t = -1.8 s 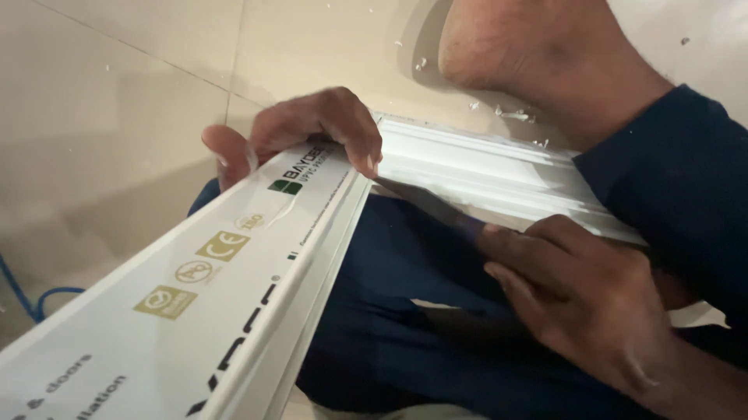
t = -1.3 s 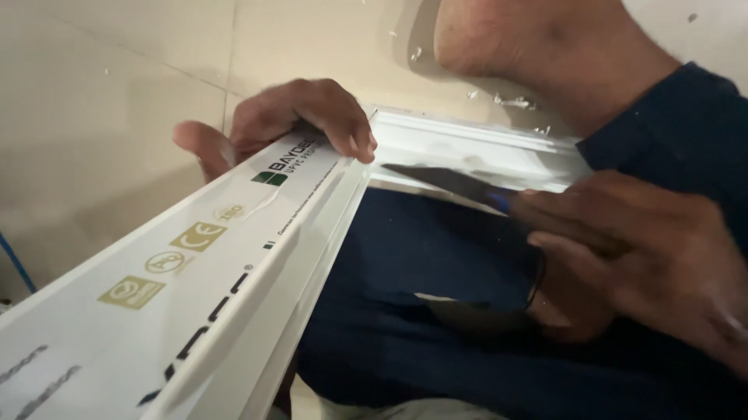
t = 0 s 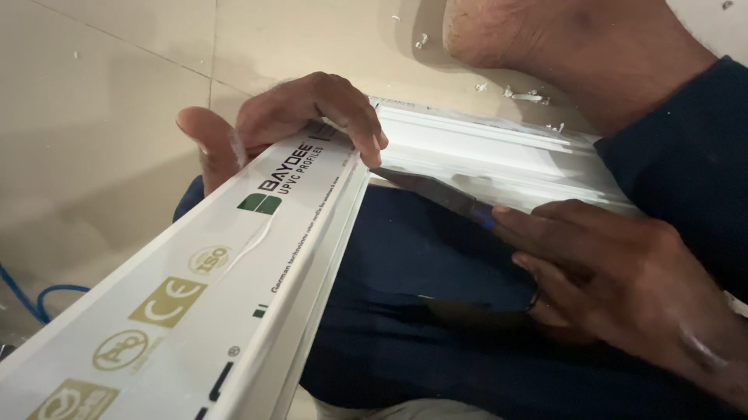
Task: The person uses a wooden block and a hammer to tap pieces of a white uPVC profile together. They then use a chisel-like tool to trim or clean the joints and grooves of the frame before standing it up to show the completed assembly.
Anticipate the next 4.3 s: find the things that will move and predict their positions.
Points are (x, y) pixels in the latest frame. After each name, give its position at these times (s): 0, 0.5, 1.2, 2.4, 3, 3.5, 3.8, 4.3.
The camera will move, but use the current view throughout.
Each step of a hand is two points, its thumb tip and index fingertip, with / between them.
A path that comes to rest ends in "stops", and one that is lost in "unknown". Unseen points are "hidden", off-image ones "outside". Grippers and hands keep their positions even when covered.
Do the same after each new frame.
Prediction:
chisel-like knife with wooden handle and blue collar: (482, 215) (480, 210) (496, 210) (459, 208) (435, 201) (459, 204) (461, 197) (482, 207)
left hand: (173, 134)/(365, 158) (185, 115)/(362, 151) (173, 141)/(359, 145) (199, 111)/(359, 123) (178, 109)/(307, 134) (180, 280)/(152, 269) (262, 281)/(217, 276) (258, 309)/(192, 304)
right hand: (528, 276)/(499, 214) (524, 269)/(502, 216) (529, 263)/(503, 204) (485, 256)/(483, 208) (455, 222)/(464, 183) (485, 231)/(489, 187) (477, 221)/(494, 182) (508, 237)/(526, 194)

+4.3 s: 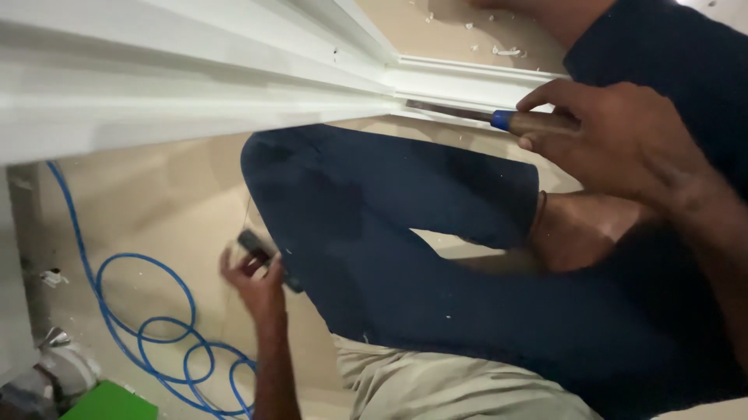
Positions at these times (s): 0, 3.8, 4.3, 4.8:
chisel-like knife with wooden handle and blue collar: (500, 119) (486, 141) (474, 122) (483, 109)
black smartphone: (268, 259) (392, 297) stops
right hand: (525, 139)/(539, 107) (507, 186)/(503, 156) (493, 153)/(494, 124) (512, 143)/(508, 105)

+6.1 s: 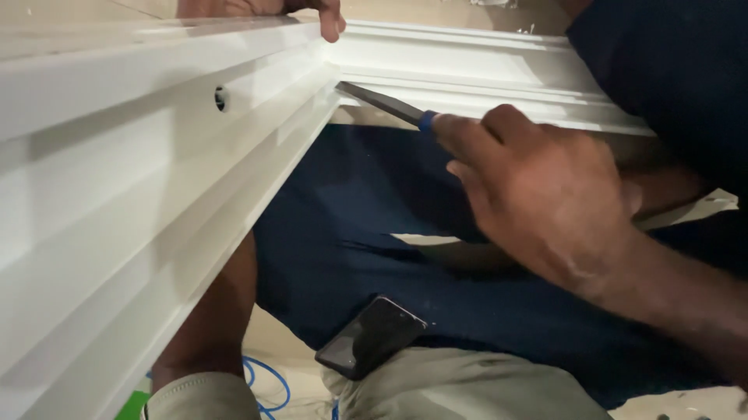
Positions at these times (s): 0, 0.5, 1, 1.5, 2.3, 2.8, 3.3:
chisel-like knife with wooden handle and blue collar: (428, 121) (430, 117) (417, 122) (425, 119) (437, 130) (451, 122) (497, 87)
left hand: (312, 16)/outside (312, 21)/outside (312, 18)/outside (271, 4)/outside outside/(294, 10) (195, 14)/(299, 30) (178, 80)/(270, 43)
right hand: (452, 173)/(449, 135) (465, 164)/(449, 128) (448, 170)/(428, 129) (456, 163)/(425, 135) (483, 172)/(459, 123) (491, 160)/(490, 115) (542, 134)/(550, 70)

